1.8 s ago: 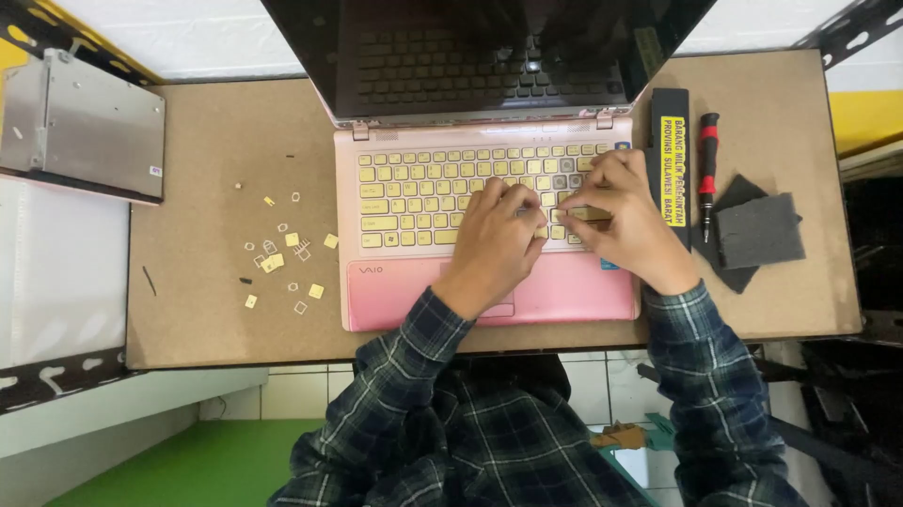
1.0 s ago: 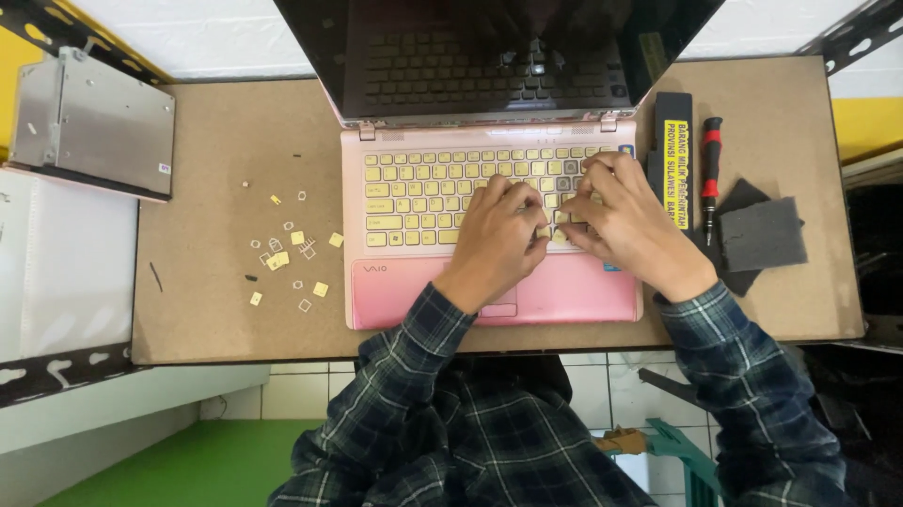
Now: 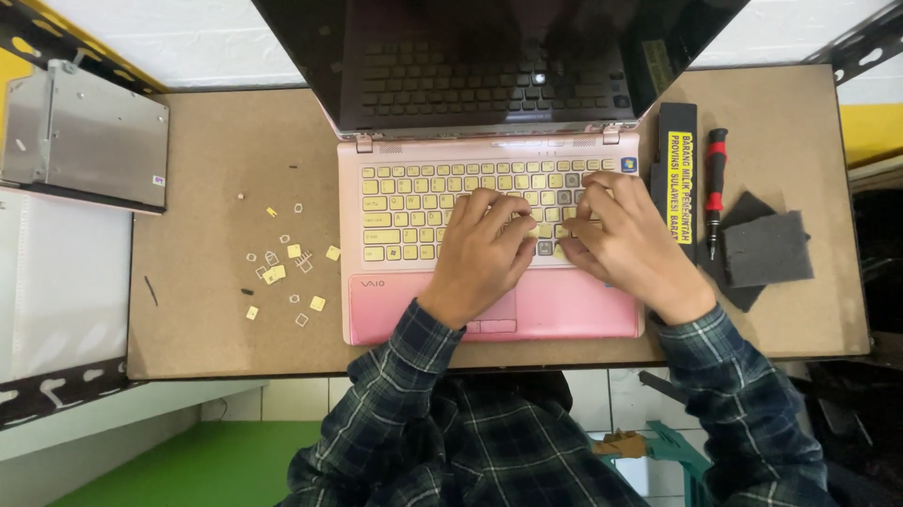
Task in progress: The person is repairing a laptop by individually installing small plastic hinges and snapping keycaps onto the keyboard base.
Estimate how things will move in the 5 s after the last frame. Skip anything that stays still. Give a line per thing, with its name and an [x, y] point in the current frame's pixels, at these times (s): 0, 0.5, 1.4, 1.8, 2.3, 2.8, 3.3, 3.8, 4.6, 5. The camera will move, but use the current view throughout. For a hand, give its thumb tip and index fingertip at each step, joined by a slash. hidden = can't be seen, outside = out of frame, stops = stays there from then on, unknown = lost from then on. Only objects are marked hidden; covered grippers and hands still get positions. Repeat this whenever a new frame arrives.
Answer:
yellow keycap: [560, 251] [560, 250] [587, 355] stops
left hand: [529, 236]/[533, 227] [528, 234]/[529, 223] [524, 230]/[527, 221] [473, 241]/[474, 231] [413, 270]/[410, 261] [413, 265]/[411, 257] [424, 268]/[422, 260] [558, 247]/[551, 256] [557, 225]/[550, 223] [574, 232]/[567, 236]
right hand: [567, 235]/[574, 232] [565, 236]/[570, 228] [600, 207]/[596, 203] [564, 239]/[563, 231] [562, 236]/[564, 226] [553, 226]/[558, 231] [563, 223]/[568, 213] [638, 166]/[640, 163] [626, 178]/[629, 177] [621, 180]/[623, 179]

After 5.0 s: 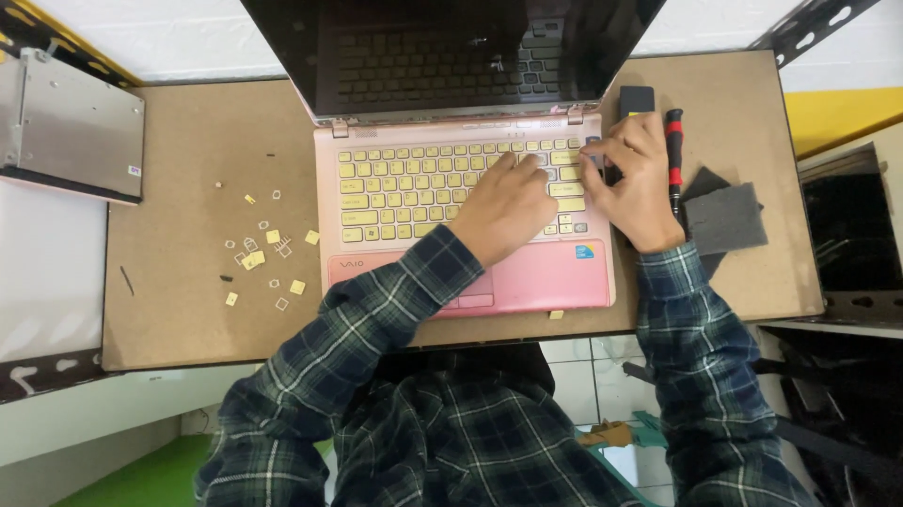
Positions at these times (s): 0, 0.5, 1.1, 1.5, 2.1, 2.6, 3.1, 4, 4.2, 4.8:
left hand: [542, 206]/[536, 210] [534, 200]/[524, 209] [539, 203]/[531, 212] [544, 210]/[535, 216] [545, 210]/[529, 219] [533, 206]/[531, 203] [520, 207]/[524, 192] [527, 206]/[527, 198] [525, 213]/[526, 197] [546, 203]/[534, 224]

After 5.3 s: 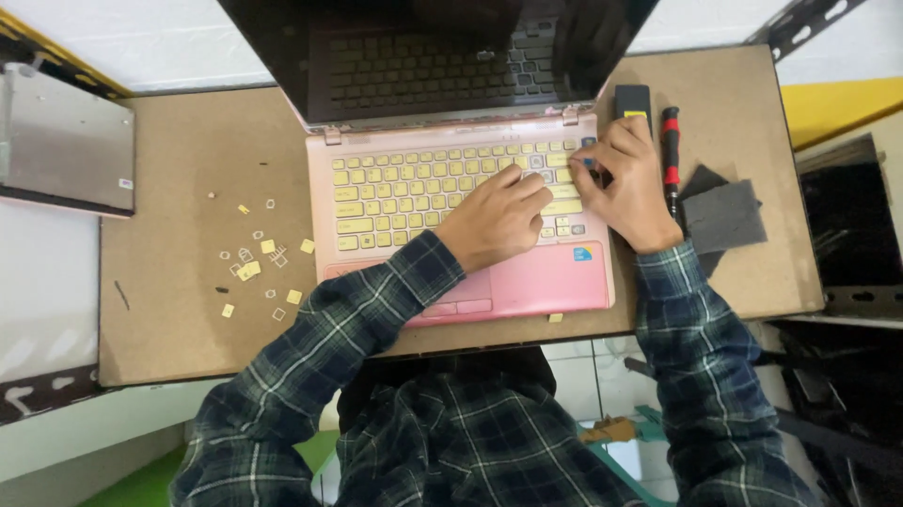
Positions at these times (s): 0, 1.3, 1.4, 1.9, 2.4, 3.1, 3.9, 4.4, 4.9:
left hand: [540, 198]/[529, 217] [520, 209]/[517, 203] [518, 213]/[518, 204] [516, 215]/[517, 210] [517, 206]/[515, 206] [534, 198]/[533, 202] [524, 218]/[522, 205] [532, 211]/[524, 215] [536, 211]/[525, 211]

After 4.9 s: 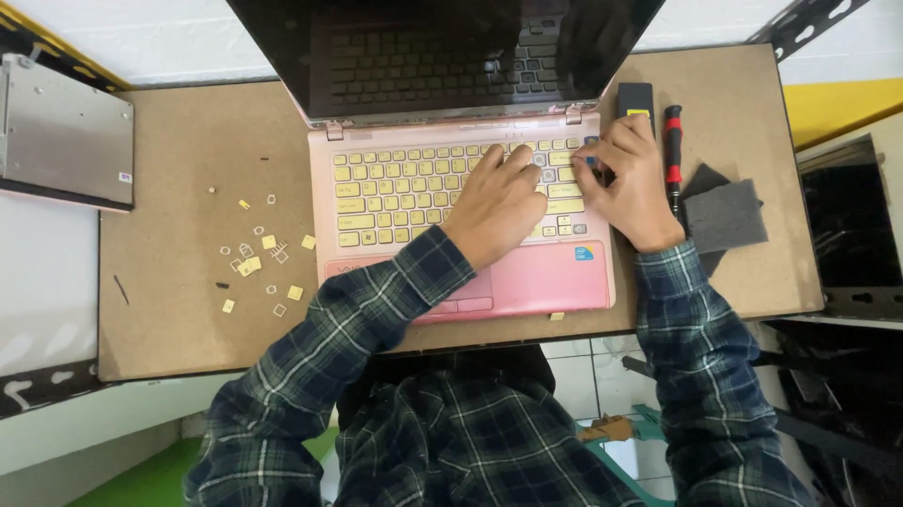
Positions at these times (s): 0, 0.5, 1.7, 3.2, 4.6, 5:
yellow keycap: [536, 230] hidden [535, 227] [535, 227] [531, 227] [515, 226]
small blue pry tool: [590, 162] [592, 164] [592, 163] [577, 253] hidden hidden
left hand: [537, 210]/[526, 210] [540, 199]/[533, 203] [524, 201]/[521, 199] [242, 312]/[246, 289] [218, 328]/[228, 319] [218, 328]/[227, 319]
right hand: [574, 158]/[578, 157] [575, 158]/[579, 159] [573, 159]/[577, 160] [572, 257]/[565, 242] [535, 237]/[533, 216] [520, 236]/[516, 215]

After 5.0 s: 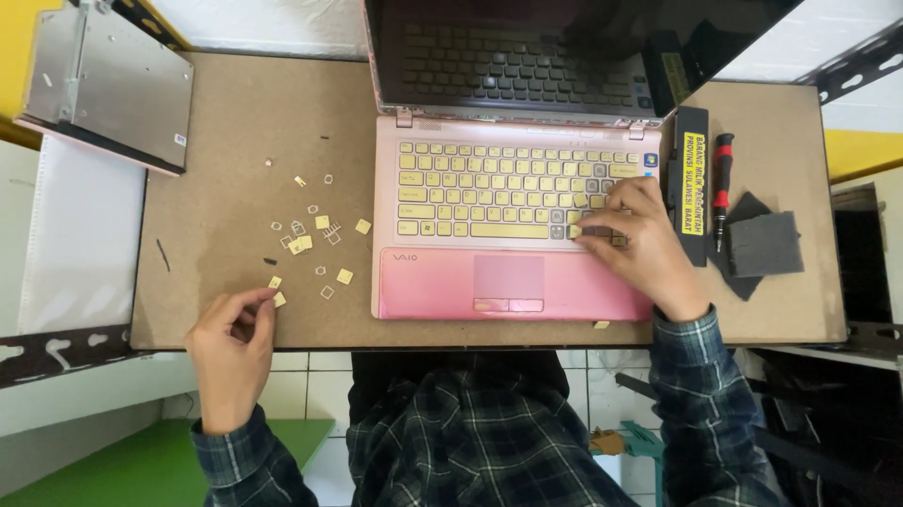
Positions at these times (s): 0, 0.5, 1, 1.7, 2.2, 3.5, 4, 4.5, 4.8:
yellow keycap: [574, 231] [583, 232] [593, 231] stops
yellow keycap: [279, 299] hidden hidden hidden hidden [585, 214] stops
left hand: [267, 304]/[277, 296] [468, 272]/[474, 259] [579, 232]/[583, 232] [576, 244]/[581, 238] [581, 242]/[580, 240] [575, 226]/[570, 229] [573, 230]/[573, 228] [570, 241]/[575, 236] [572, 252]/[585, 241]
right hand: [578, 242]/[577, 220] [587, 242]/[592, 228] [601, 239]/[602, 225] stops

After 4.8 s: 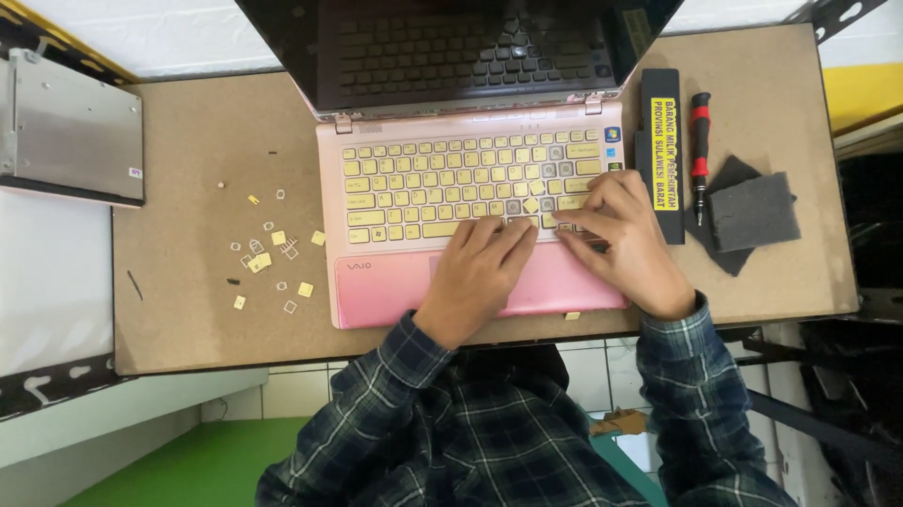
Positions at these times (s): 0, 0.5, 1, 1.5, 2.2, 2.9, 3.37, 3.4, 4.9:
left hand: [518, 247]/[533, 235] [517, 245]/[533, 233] [525, 246]/[534, 230] [522, 248]/[533, 232] [521, 247]/[539, 232] [534, 247]/[548, 235] [534, 244]/[547, 232] [533, 244]/[547, 232] [235, 306]/[238, 292]
right hand: [559, 231]/[561, 219] [559, 233]/[555, 225] [559, 236]/[557, 232] [557, 236]/[556, 233] [558, 235]/[554, 232] [557, 235]/[557, 230] [559, 232]/[558, 228] [559, 232]/[558, 228] [611, 229]/[616, 221]

